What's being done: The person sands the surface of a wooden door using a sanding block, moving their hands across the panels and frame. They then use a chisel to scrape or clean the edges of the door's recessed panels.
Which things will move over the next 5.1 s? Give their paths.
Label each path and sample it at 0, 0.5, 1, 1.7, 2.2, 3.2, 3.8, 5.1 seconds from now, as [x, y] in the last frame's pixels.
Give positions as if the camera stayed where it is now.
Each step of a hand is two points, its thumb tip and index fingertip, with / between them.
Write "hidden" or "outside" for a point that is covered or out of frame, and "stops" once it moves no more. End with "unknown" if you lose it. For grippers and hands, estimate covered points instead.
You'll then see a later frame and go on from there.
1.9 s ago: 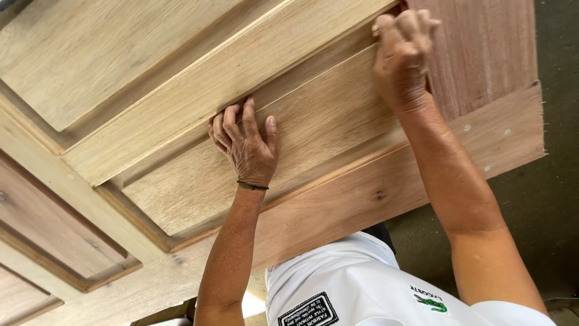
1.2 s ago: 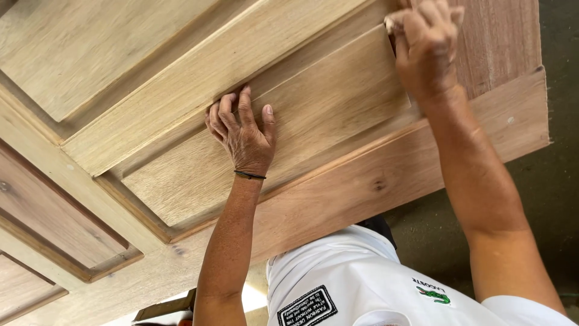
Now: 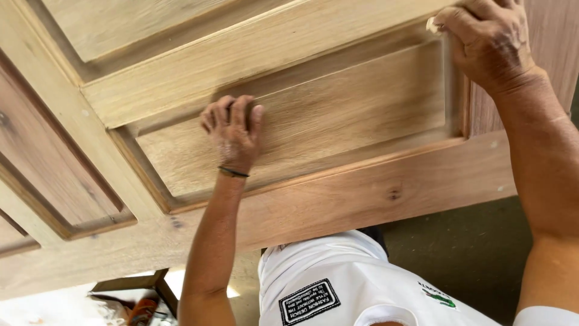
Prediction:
small folded piece of sandpaper: [434, 25] [339, 68] [340, 69] [242, 100] [201, 114] [343, 68] [453, 18] [194, 113]
left hand: [259, 108]/[250, 100] [137, 157]/[101, 166] [132, 159]/[100, 165] [122, 166]/[90, 167] [121, 172]/[93, 169] [140, 157]/[111, 150] [363, 88]/[350, 64] [134, 173]/[92, 181]
right hand: [446, 16]/[439, 20] [339, 63]/[339, 71] [355, 53]/[339, 66] [246, 85]/[236, 97] [208, 104]/[194, 112] [345, 62]/[342, 72] [462, 10]/[452, 6] [190, 97]/[174, 101]

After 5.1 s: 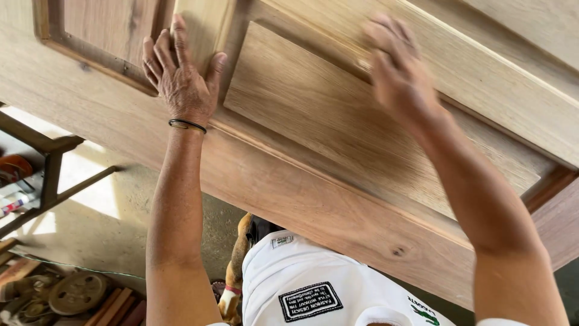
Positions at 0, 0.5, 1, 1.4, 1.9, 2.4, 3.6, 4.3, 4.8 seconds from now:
small folded piece of sandpaper: [365, 65] [265, 10] [269, 12] [415, 92] [379, 64] [503, 167] hidden hidden [559, 177]
left hand: [224, 53]/[174, 18] [219, 53]/[172, 21] [221, 58]/[173, 23] [225, 53]/[178, 19] [233, 48]/[194, 19] [473, 164]/[476, 134] unknown
right hand: [381, 50]/[362, 39] outside/[268, 2] outside/[278, 3] [419, 75]/[421, 83] [386, 52]/[401, 70] [523, 166]/[533, 166] [485, 251]/[486, 246] [486, 254]/[483, 249] [484, 255]/[481, 250]

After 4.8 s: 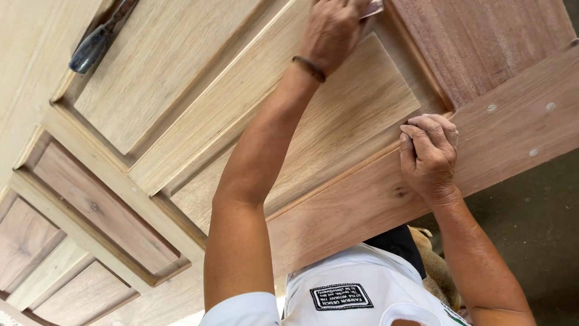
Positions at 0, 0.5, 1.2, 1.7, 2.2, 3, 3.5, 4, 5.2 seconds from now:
small folded piece of sandpaper: [373, 8] [307, 54] [276, 195] [260, 210] [243, 187] hidden hidden hidden hidden
left hand: [362, 15]/[359, 10] [305, 51]/[299, 52] [280, 168]/[278, 159] [248, 214]/[251, 200] [212, 208]/[209, 207] [136, 179]/[111, 188] [131, 180]/[110, 187] [137, 178]/[111, 188] [127, 189]/[111, 188]
right hand: [406, 130]/[402, 129] [403, 131]/[397, 130] [283, 207]/[267, 204] [263, 209]/[262, 208] [251, 183]/[245, 183] [327, 105]/[314, 82] [281, 138]/[275, 111] [265, 146]/[250, 133] [215, 174]/[195, 172]

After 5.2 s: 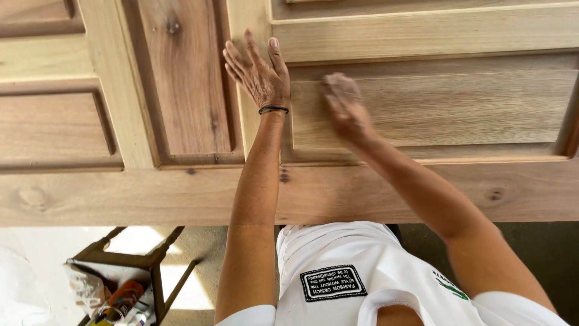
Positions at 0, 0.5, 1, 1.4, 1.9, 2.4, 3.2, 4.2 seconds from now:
small folded piece of sandpaper: hidden hidden hidden hidden hidden outside [453, 74] [323, 81]
left hand: [273, 44]/[245, 30] [263, 51]/[242, 35] [262, 51]/[242, 35] [259, 54]/[240, 38] [258, 52]/[239, 34] [267, 47]/[248, 30] stops
right hand: [355, 96]/[341, 80] [350, 101]/[345, 86] [375, 105]/[363, 90] [382, 99]/[375, 83] [306, 109]/[289, 93] [568, 83]/[569, 67] [456, 92]/[456, 77] [338, 81]/[324, 85]

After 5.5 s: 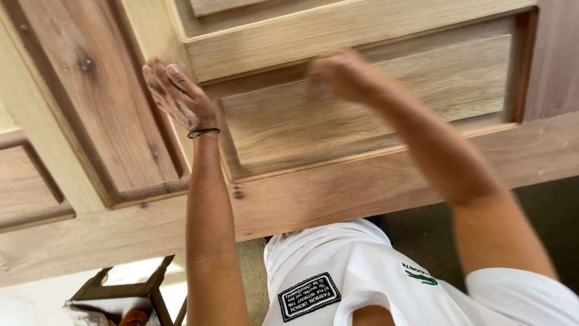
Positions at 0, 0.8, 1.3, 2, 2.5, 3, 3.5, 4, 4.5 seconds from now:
left hand: [172, 71]/[152, 56] [173, 68]/[152, 55] [201, 148]/[169, 141] [223, 171]/[188, 175] stops
right hand: [318, 74]/[324, 72] [369, 95]/[372, 75] [323, 126]/[309, 121] [283, 128]/[263, 136] [269, 136]/[249, 144] [246, 144]/[227, 151] [282, 151]/[265, 159] [317, 159]/[302, 162] [318, 159]/[301, 166]

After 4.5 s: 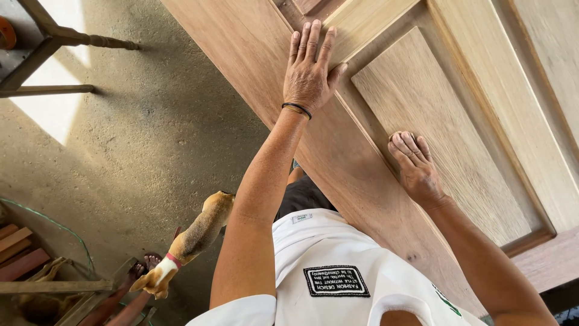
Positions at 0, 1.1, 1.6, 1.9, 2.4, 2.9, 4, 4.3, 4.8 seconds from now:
left hand: [345, 60]/[332, 28] [335, 51]/[333, 29] [336, 49]/[333, 29] [337, 49]/[334, 29] [334, 47]/[333, 27] [329, 44]/[332, 25] [347, 67]/[337, 38] [345, 44]/[355, 24] outside
right hand: [403, 151]/[388, 139] [407, 151]/[393, 139] [362, 102]/[353, 93] [432, 183]/[422, 171] [384, 103]/[372, 90] [376, 100]/[364, 86] [405, 176]/[394, 163] [354, 108]/[347, 86] [380, 125]/[401, 107]

